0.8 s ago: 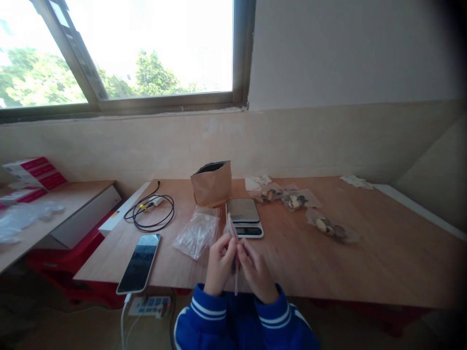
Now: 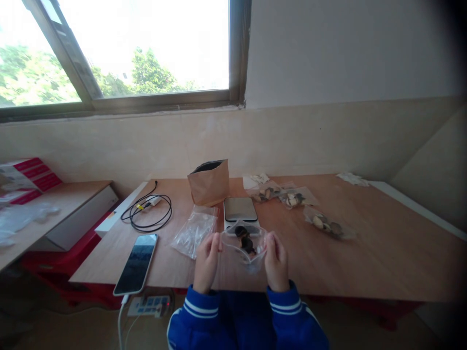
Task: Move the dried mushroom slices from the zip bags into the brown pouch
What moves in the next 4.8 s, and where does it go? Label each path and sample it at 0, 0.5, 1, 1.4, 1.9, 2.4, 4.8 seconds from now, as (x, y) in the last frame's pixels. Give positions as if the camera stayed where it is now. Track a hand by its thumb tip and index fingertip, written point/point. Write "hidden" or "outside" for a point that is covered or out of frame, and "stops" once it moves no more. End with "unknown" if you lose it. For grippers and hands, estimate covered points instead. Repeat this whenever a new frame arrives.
clear zip bag of dried mushroom slices: (242, 245) (252, 244) (252, 239) (239, 241) (228, 226) (216, 219) (210, 220)
pile of empty clear plastic bags: (195, 233) (197, 228) (201, 224) (197, 225) stops
left hand: (215, 234)/(218, 251) (196, 241)/(197, 233) (222, 228)/(220, 219) (232, 224)/(242, 225) (219, 216)/(229, 213) (208, 212)/(218, 208) (207, 219)/(212, 217)
right hand: (272, 235)/(267, 250) (274, 234)/(268, 248) (278, 234)/(270, 246) (257, 235)/(252, 249) (233, 222)/(222, 213) (215, 226)/(210, 204) (209, 165)/(212, 160)

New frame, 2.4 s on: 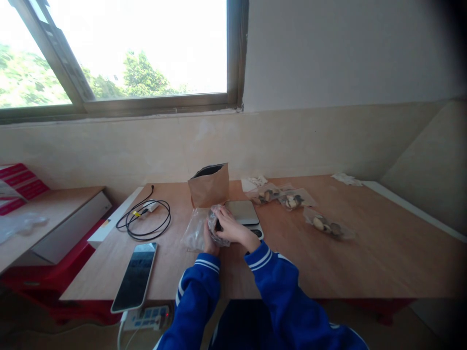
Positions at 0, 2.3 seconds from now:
left hand: (209, 218)/(219, 212) (207, 224)/(213, 222)
right hand: (217, 231)/(211, 209) (209, 169)/(212, 164)

